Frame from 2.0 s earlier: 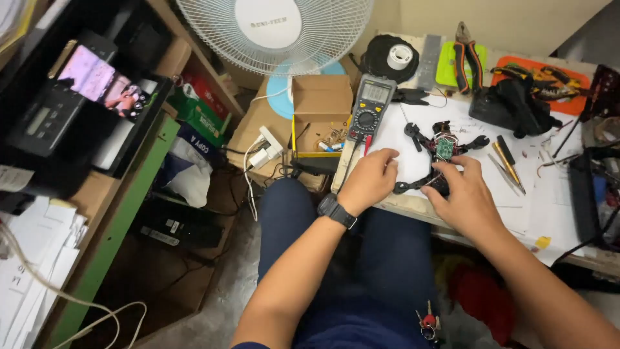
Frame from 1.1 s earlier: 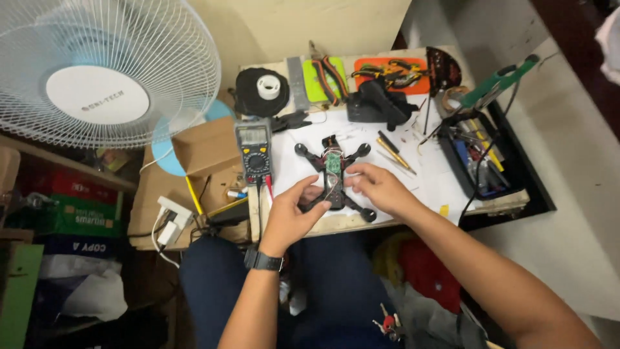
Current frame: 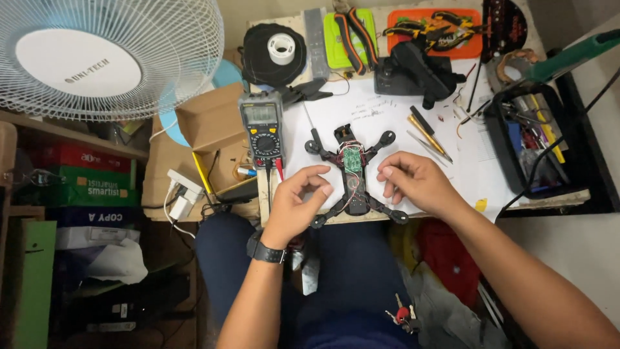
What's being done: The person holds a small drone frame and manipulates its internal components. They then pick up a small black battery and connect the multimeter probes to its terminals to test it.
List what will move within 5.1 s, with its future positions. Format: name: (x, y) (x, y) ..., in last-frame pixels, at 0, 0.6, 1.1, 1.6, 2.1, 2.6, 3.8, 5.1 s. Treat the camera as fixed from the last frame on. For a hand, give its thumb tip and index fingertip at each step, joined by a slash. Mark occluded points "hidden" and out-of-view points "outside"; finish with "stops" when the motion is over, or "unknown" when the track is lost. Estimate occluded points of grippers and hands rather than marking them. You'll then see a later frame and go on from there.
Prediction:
black quadcopter drone frame with green circuit board: (354, 173) (354, 173) (354, 173) (357, 170) (369, 180) (327, 187) (284, 193) (284, 206)
small black drone camera module: (344, 134) (344, 134) (344, 134) (344, 130) (357, 144) hidden (314, 183) (320, 198)
left hand: (329, 187)/(330, 170) (326, 187)/(327, 182) (333, 202)/(332, 186) (368, 205)/(341, 167) (369, 222)/(347, 180) (321, 238)/(301, 193) (257, 217)/(288, 189) (279, 215)/(285, 192)
right hand: (384, 170)/(377, 170) (383, 174)/(377, 172) (384, 166)/(379, 162) (375, 188)/(371, 164) (380, 196)/(393, 175) (342, 209)/(347, 187) (322, 192)/(317, 178) (299, 219)/(303, 182)

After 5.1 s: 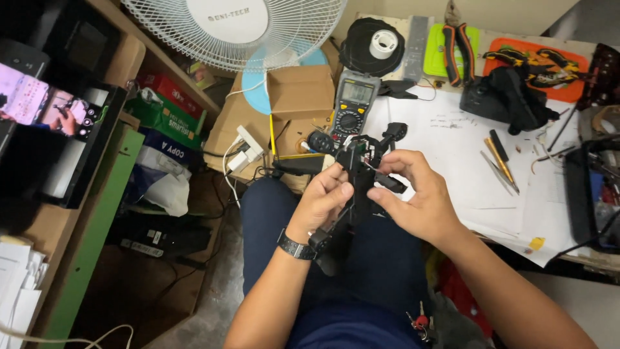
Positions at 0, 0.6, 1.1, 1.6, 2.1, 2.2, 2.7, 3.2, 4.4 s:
black quadcopter drone frame with green circuit board: (356, 179) (361, 183) (368, 186) (368, 189) (363, 184) (364, 183) (370, 185) (376, 186) (406, 188)
small black drone camera module: (390, 182) (395, 179) (397, 180) (399, 182) (401, 183) (403, 182) (443, 181) (455, 165) (479, 116)
left hand: (358, 182)/(366, 165) (369, 189)/(365, 149) (367, 183)/(371, 171) (367, 182)/(367, 184) (365, 167)/(374, 166) (366, 172)/(372, 170) (376, 183)/(369, 163) (393, 193)/(373, 159) (424, 200)/(392, 174)
right hand: (372, 192)/(388, 159) (384, 175)/(376, 165) (388, 164)/(383, 163) (385, 165)/(384, 163) (397, 164)/(395, 161) (409, 158)/(404, 156) (451, 151)/(442, 150) (445, 143)/(439, 141) (499, 97)/(494, 100)

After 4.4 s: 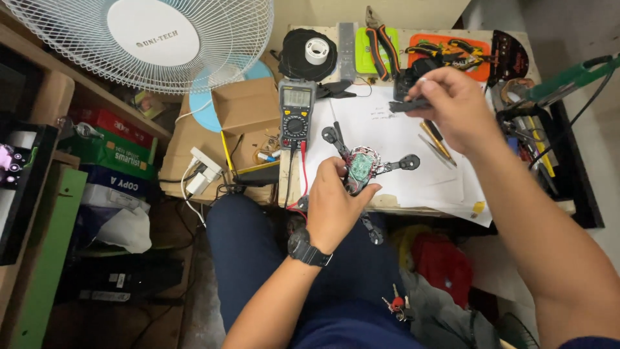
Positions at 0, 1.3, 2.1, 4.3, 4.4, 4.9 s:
black quadcopter drone frame with green circuit board: (357, 179) (345, 183) (343, 184) (338, 170) (338, 171) (343, 168)
small black drone camera module: (409, 105) (377, 124) stops
left hand: (376, 188)/(343, 169) (367, 185)/(331, 166) (360, 183)/(339, 157) (359, 175)/(335, 139) stops
right hand: (421, 85)/(418, 88) (367, 163)/(361, 164) (360, 164)/(354, 162) (385, 336)/(385, 341) (384, 284)/(384, 293) (377, 175)/(364, 167)

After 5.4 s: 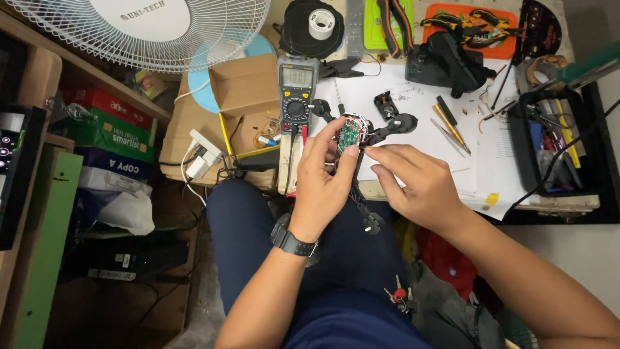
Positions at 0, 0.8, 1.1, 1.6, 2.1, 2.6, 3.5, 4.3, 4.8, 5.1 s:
black quadcopter drone frame with green circuit board: (346, 148) (343, 150) (343, 150) (360, 147) (353, 150) (355, 156) (394, 145) (386, 148) stops
small black drone camera module: (386, 105) (386, 105) (386, 105) (386, 105) (387, 99) (399, 91) (401, 97) stops
left hand: (352, 149)/(341, 120) (354, 153)/(342, 119) (356, 153)/(343, 119) (357, 147)/(354, 121) (358, 150)/(346, 122) (364, 159)/(353, 130) (397, 157)/(384, 122) (246, 208)/(242, 201) (204, 208)/(207, 201) (228, 187)/(227, 183)
right hand: (375, 164)/(365, 150) (377, 162)/(356, 145) (378, 158)/(356, 143) (417, 140)/(413, 135) (387, 119)/(379, 109) (401, 117)/(392, 104) (421, 128)/(418, 122) (317, 217)/(319, 217) (305, 181)/(288, 183) (312, 190)/(302, 190)

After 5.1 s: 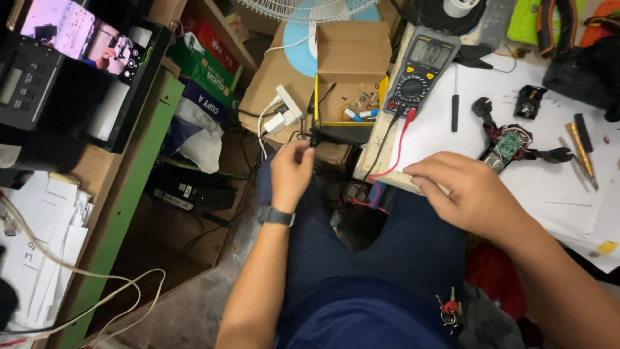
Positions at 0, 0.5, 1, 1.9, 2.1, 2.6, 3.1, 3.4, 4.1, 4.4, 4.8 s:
black quadcopter drone frame with green circuit board: (503, 152) (503, 152) (503, 152) (501, 156) (497, 150) (496, 140) (467, 152) (468, 155) (475, 152) (478, 150) (489, 153)
black rectangular drone battery: hidden hidden hidden hidden hidden (489, 164) (470, 175) (470, 180) (485, 171) (492, 170) (493, 170)
thin black charging cable: (315, 138) (329, 110) (364, 120) hidden hidden hidden hidden hidden hidden hidden hidden
left hand: (309, 151)/(308, 146) (324, 125)/(316, 123) (336, 161)/(332, 143) (507, 186)/(482, 150) (502, 179)/(477, 150) (490, 160)/(511, 138) (481, 147)/(492, 142) (486, 161)/(493, 151) (488, 169)/(496, 141) (492, 170)/(497, 144) (503, 164)/(505, 160)
right hand: (420, 179)/(406, 175) (415, 197)/(409, 193) (484, 214)/(476, 206) (523, 182)/(515, 163) (520, 181)/(515, 162) (492, 187)/(493, 165) (475, 203)/(459, 203) (481, 184)/(470, 205) (495, 185)/(486, 186) (508, 186)/(504, 183) (521, 182)/(520, 180)

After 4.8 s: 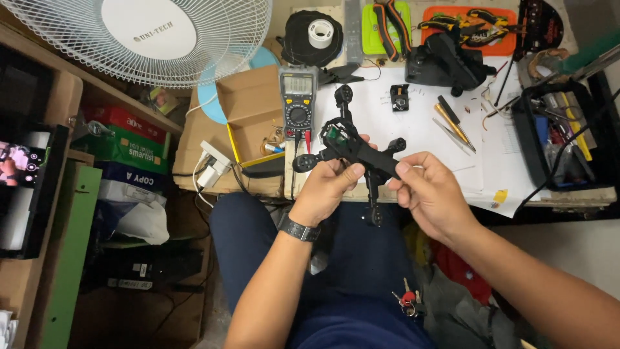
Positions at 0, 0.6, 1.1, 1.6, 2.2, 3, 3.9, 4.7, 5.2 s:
black quadcopter drone frame with green circuit board: (354, 151) (343, 150) (356, 150) (370, 152) (391, 146) (382, 147) stops
black rectangular drone battery: (379, 162) (407, 167) (428, 168) (419, 160) (430, 167) (442, 149) (338, 203) (312, 196) (244, 168)
thin black charging cable: hidden hidden hidden hidden hidden (328, 168) (313, 186) hidden hidden
left hand: (368, 157)/(374, 153) (347, 166)/(360, 136) (355, 168)/(372, 145) (378, 167)/(373, 145) (388, 167)/(367, 143) (325, 178)/(333, 157) (336, 223)/(340, 190) (306, 206)/(336, 206) (252, 183)/(251, 153)
right hand: (401, 165)/(403, 163) (424, 159)/(414, 156) (434, 142)/(422, 137) (397, 162)/(396, 153) (397, 147)/(399, 150) (418, 131)/(406, 129) (337, 182)/(316, 169) (327, 199)/(313, 201) (331, 187)/(319, 183)

